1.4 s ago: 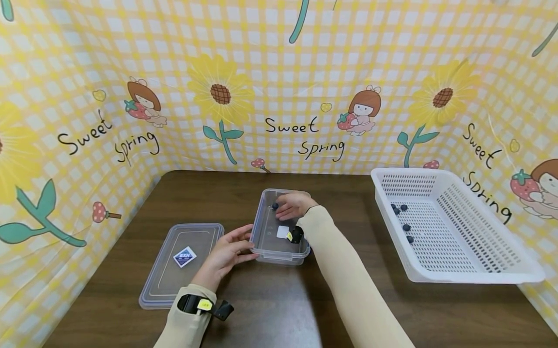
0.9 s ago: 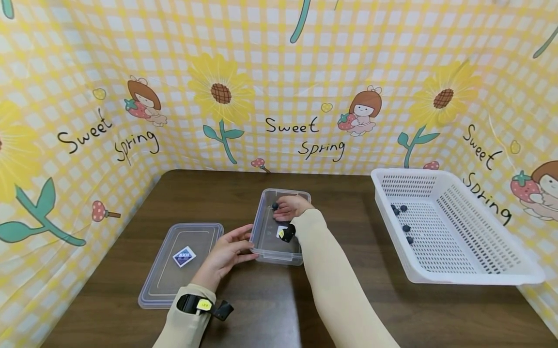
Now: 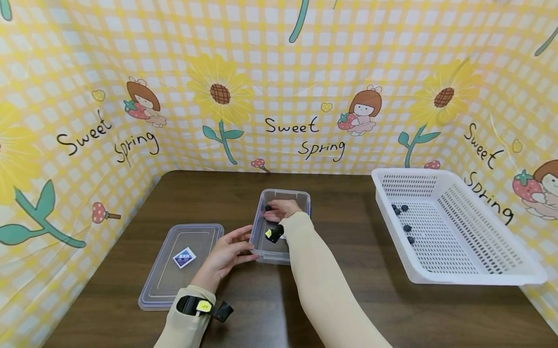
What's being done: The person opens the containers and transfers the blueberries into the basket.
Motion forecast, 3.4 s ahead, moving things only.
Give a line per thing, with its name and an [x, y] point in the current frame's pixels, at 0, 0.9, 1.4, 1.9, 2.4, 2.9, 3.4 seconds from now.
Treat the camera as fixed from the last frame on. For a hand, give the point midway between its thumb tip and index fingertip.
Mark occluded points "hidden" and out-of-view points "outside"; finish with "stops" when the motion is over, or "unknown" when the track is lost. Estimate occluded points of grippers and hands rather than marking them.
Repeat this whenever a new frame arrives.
dark blueberry: [268, 208] [266, 210] [270, 204] [279, 197] [300, 184] [332, 171] [373, 169]
right hand: [259, 203] [257, 207] [262, 201] [272, 195] [292, 182] [324, 167] [361, 166]

